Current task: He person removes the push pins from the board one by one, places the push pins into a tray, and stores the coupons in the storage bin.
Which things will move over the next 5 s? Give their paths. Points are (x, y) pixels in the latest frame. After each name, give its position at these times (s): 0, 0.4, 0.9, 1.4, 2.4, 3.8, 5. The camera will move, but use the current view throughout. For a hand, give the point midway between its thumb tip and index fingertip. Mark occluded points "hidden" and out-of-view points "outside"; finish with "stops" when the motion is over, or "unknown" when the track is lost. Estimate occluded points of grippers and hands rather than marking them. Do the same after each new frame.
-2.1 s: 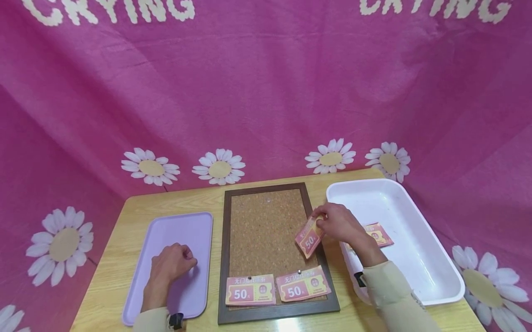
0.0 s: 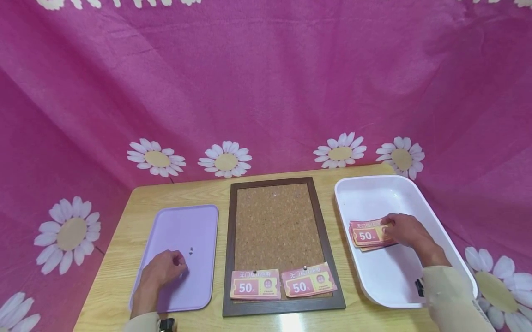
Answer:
bundle of pink and yellow coupons: (372, 231) (373, 233) (376, 237) (380, 243) stops
left hand: (190, 263) (190, 264) (190, 263) (191, 262) (212, 267) (235, 272) (251, 272)
right hand: (383, 225) (384, 227) (386, 228) (379, 227) (358, 227) (312, 251) (290, 266)

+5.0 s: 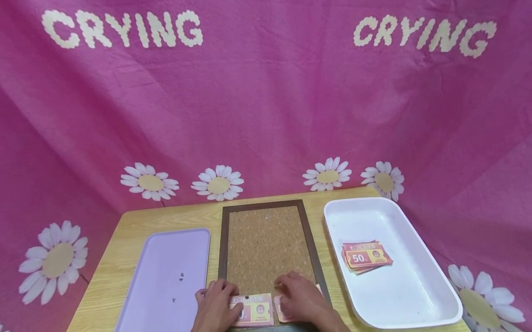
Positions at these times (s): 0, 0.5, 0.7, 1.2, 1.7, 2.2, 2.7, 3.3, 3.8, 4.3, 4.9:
right hand: (282, 286) (273, 288) (270, 292) (268, 296) stops

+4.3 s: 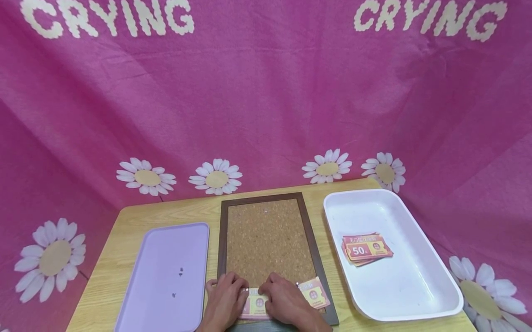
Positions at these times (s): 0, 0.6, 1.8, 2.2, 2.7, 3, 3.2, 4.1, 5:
bundle of pink and yellow coupons: (253, 304) (253, 304) (253, 304) (253, 304) (252, 302) (253, 299) (255, 296) (272, 285) (297, 271)
left hand: (251, 285) (251, 284) (252, 285) (251, 285) (252, 282) (250, 280) (246, 280) (231, 279) (214, 283)
right hand: (267, 293) (268, 293) (267, 293) (268, 293) (268, 291) (268, 289) (272, 286) (287, 275) (309, 262)

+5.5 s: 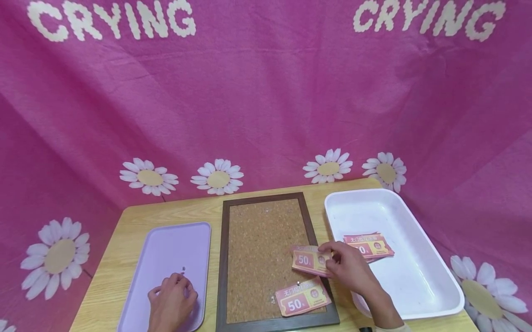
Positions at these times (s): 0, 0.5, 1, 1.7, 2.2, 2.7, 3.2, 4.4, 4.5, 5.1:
bundle of pink and yellow coupons: (312, 261) (329, 253) (338, 246) (350, 228) (361, 231) (362, 243) stops
left hand: (198, 285) (187, 288) (183, 290) (181, 288) (180, 291) (182, 292) (182, 293) (188, 282) (190, 281) (199, 273)
right hand: (326, 253) (343, 243) (355, 236) (369, 219) (377, 224) (376, 235) (376, 239) (366, 236) (363, 235) (348, 237)

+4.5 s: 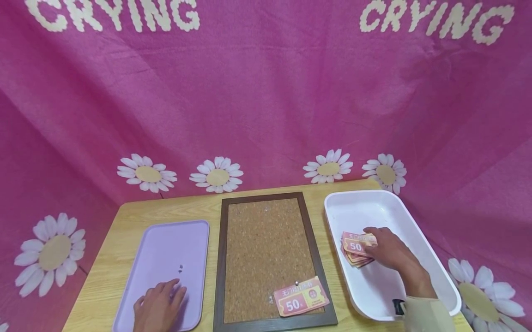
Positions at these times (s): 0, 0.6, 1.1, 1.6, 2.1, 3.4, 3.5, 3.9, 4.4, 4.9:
left hand: (188, 279) (198, 272) (206, 274) (219, 275) (229, 276) (259, 278) (262, 278) (268, 279) (274, 279) (283, 279)
right hand: (363, 236) (348, 238) (340, 243) (333, 250) (324, 256) (312, 272) (311, 272) (311, 274) stops

